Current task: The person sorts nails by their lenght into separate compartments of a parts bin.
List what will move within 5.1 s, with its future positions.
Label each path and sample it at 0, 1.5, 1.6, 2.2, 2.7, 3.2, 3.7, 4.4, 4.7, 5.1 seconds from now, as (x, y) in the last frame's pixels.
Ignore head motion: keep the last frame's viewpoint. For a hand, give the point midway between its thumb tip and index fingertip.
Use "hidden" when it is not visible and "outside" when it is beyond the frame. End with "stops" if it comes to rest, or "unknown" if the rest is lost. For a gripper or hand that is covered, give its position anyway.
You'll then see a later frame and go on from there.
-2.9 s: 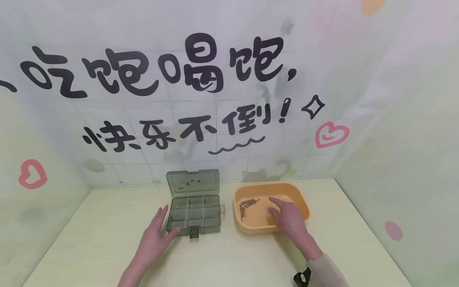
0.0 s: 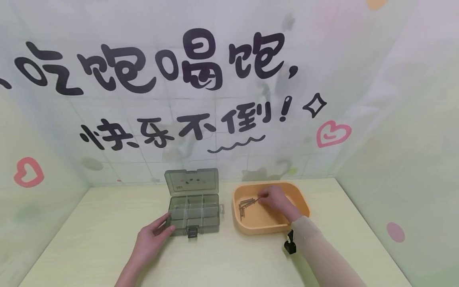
dark metal nail: (256, 201) (256, 201) (256, 201) (254, 198) (245, 190) (233, 193) (222, 199) (211, 206) stops
right hand: (252, 198) (253, 203) (253, 202) (250, 200) (241, 193) (228, 194) (217, 200) (207, 209) stops

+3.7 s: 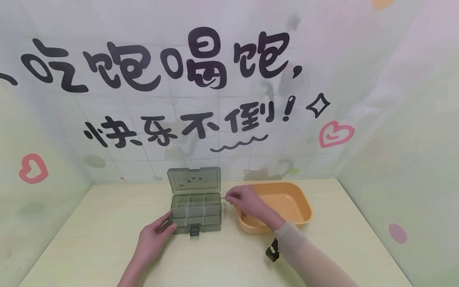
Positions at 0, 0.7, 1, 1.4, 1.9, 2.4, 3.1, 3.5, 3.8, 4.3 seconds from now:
dark metal nail: (224, 198) (213, 205) (212, 207) (211, 207) (215, 219) stops
right hand: (219, 199) (209, 208) (208, 209) (207, 208) (212, 202) (223, 195) (239, 194) (244, 198) (245, 203) (245, 204)

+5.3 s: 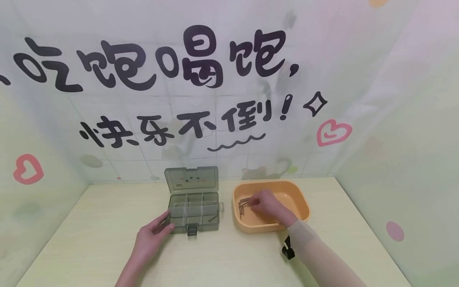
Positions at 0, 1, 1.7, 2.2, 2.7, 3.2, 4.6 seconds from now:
dark metal nail: (247, 204) (246, 204) (245, 202) (240, 199) (227, 199) (215, 203) (209, 210)
right hand: (243, 206) (243, 205) (242, 200) (236, 200) (224, 200) (213, 204) (204, 210)

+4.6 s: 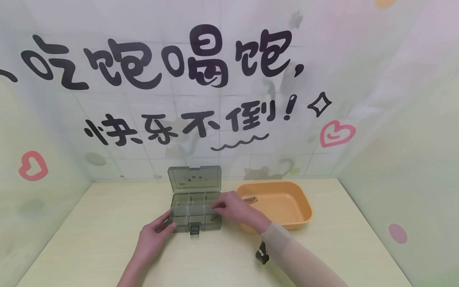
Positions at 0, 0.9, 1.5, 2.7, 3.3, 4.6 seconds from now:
dark metal nail: (212, 210) (214, 219) stops
right hand: (207, 209) (227, 194) (242, 194) (251, 200) (250, 200) (249, 204)

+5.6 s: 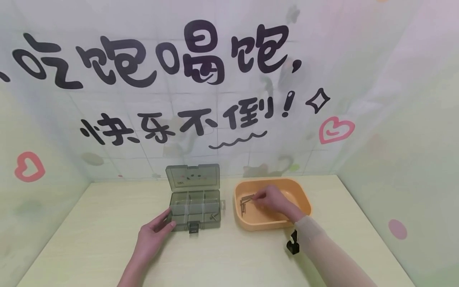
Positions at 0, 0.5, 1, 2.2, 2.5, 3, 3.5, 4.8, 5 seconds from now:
dark metal nail: (250, 200) (247, 198) (235, 197) (214, 207) (212, 209) (212, 209) (212, 214) stops
right hand: (248, 201) (244, 199) (231, 200) (211, 208) (208, 209) (207, 208) (212, 203) (244, 193) (246, 193)

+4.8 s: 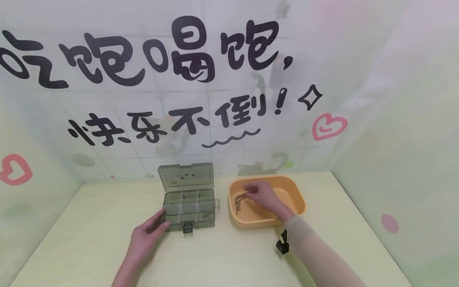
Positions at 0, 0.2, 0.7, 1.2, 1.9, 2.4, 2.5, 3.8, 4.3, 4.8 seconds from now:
right hand: (238, 192) (240, 192) (235, 199) (231, 205) (235, 204) (239, 205) (239, 205) (240, 202) (238, 200) (230, 197)

